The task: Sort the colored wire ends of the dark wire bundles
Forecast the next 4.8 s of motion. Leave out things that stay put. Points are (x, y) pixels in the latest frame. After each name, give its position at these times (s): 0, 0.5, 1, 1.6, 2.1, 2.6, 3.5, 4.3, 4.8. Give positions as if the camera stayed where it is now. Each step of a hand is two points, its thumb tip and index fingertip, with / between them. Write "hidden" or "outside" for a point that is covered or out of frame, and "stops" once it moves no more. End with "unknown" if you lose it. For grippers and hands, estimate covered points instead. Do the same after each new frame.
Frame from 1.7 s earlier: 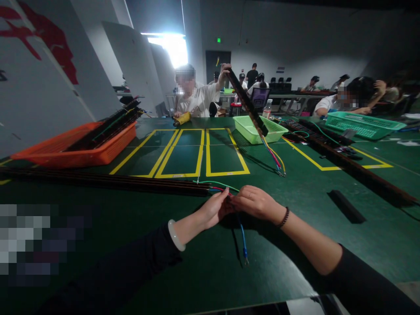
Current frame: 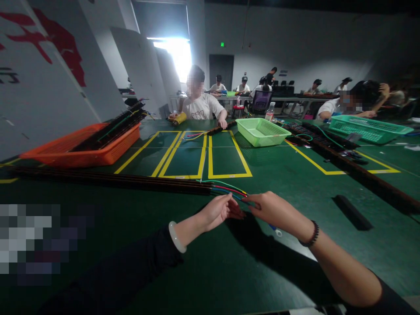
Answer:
left hand: (233, 194)/(238, 206) (238, 199)/(240, 215) (239, 199)/(239, 215) (238, 199)/(241, 212) (227, 189)/(235, 194) (228, 193)/(231, 196) (228, 192)/(236, 194) (226, 192)/(227, 194) (226, 189)/(229, 194)
right hand: (253, 209)/(241, 203) (257, 207)/(247, 209) (238, 182)/(234, 183) (224, 192)/(231, 196) (228, 194)/(230, 197) (229, 197)/(235, 198) (227, 198)/(234, 202) (228, 194)/(229, 194) (228, 205)/(229, 203)

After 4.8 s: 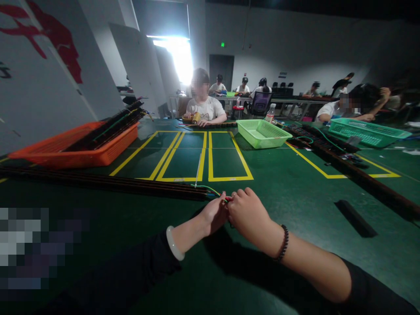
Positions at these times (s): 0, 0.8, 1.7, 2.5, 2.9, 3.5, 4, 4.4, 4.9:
left hand: (228, 193)/(230, 199) (227, 194)/(230, 201) (229, 196)/(234, 201) (227, 196)/(231, 201) (226, 195)/(230, 201) (229, 194)/(232, 203) (233, 197)/(236, 214) (233, 199)/(233, 213) (235, 198)/(230, 216)
right hand: (230, 211)/(231, 208) (240, 181)/(240, 183) (229, 212)/(227, 203) (240, 188)/(241, 192) (237, 194)/(240, 196) (238, 229)/(224, 203) (246, 207)/(242, 209) (247, 214)/(241, 214) (243, 178)/(241, 179)

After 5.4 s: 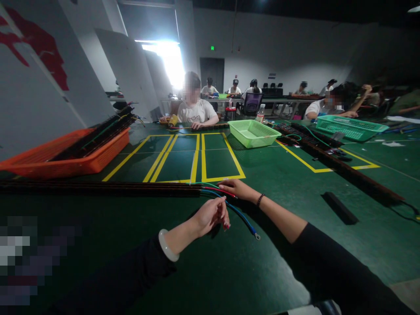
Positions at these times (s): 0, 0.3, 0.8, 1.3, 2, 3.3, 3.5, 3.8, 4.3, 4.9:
left hand: (226, 197)/(223, 214) (226, 197)/(224, 214) (225, 196)/(232, 205) (217, 193)/(222, 195) (219, 192)/(230, 192) (223, 197)/(223, 198) (223, 197)/(224, 199) (220, 191)/(225, 199) (221, 194)/(224, 199) (220, 195)/(225, 199)
right hand: (220, 188)/(217, 188) (215, 195)/(219, 195) (218, 194)/(222, 198) (219, 199)/(219, 201) (221, 197)/(230, 210) (223, 207)/(225, 204) (223, 211)/(221, 205) (228, 200)/(232, 201) (230, 181)/(230, 182) (228, 195)/(224, 192)

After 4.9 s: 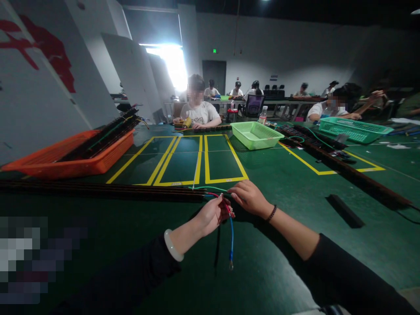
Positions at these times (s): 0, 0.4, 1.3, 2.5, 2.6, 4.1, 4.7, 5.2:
left hand: (223, 196)/(228, 200) (225, 195)/(229, 202) (223, 195)/(228, 203) (226, 196)/(231, 206) (228, 199)/(230, 210) (230, 199)/(230, 212) (225, 196)/(237, 205) (222, 194)/(227, 195)
right hand: (232, 197)/(228, 193) (230, 215)/(225, 209) (234, 198)/(234, 200) (243, 209)/(235, 207) (243, 211)/(235, 210) (220, 194)/(223, 199) (223, 193)/(225, 196) (222, 200)/(222, 200)

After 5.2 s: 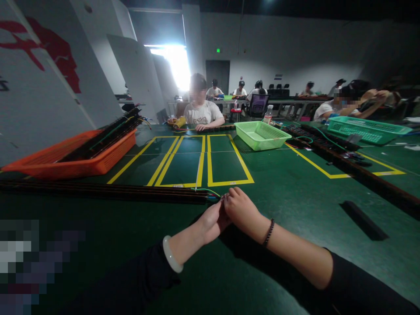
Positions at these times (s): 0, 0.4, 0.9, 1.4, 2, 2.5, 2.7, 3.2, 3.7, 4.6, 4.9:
long dark wire bundle with colored ends: (116, 192) (115, 193) (111, 194) (108, 196) stops
left hand: (226, 199)/(231, 201) (229, 201)/(231, 202) (234, 204)/(233, 205) (229, 198)/(233, 207) (228, 198)/(232, 206) (229, 199)/(231, 206) (229, 199)/(232, 207) (228, 200)/(231, 207) (226, 200)/(230, 208) (227, 198)/(231, 206) (232, 201)/(239, 213)
right hand: (226, 205)/(225, 205) (229, 212)/(228, 210) (230, 214)/(229, 209) (240, 198)/(242, 200) (238, 187)/(239, 187) (235, 238)/(233, 221) (233, 229)/(228, 219) (242, 201)/(240, 200) (238, 203)/(239, 207) (240, 232)/(227, 214) (248, 213)/(240, 210)

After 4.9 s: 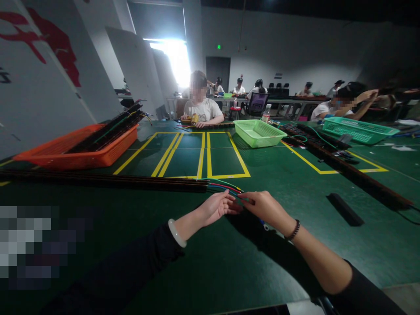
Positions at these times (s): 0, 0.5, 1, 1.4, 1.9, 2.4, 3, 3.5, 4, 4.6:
long dark wire bundle with colored ends: (120, 182) (117, 182) (113, 181) (103, 181) (133, 178) (145, 182) (169, 179) (283, 152) (313, 131) (292, 130)
left hand: (229, 191)/(236, 201) (238, 200)/(237, 213) (236, 204)/(236, 219) (233, 202)/(237, 215) (221, 193)/(214, 178) (228, 202)/(229, 185) (236, 207)/(239, 189) (232, 204)/(237, 191) (232, 202)/(236, 193) (231, 204)/(236, 195)
right hand: (244, 201)/(237, 198) (247, 198)/(245, 201) (208, 191)/(209, 177) (206, 186)/(208, 180) (249, 172)/(248, 165) (199, 189)/(199, 164) (220, 186)/(219, 174) (323, 174)/(317, 154) (319, 141)/(329, 144) unknown

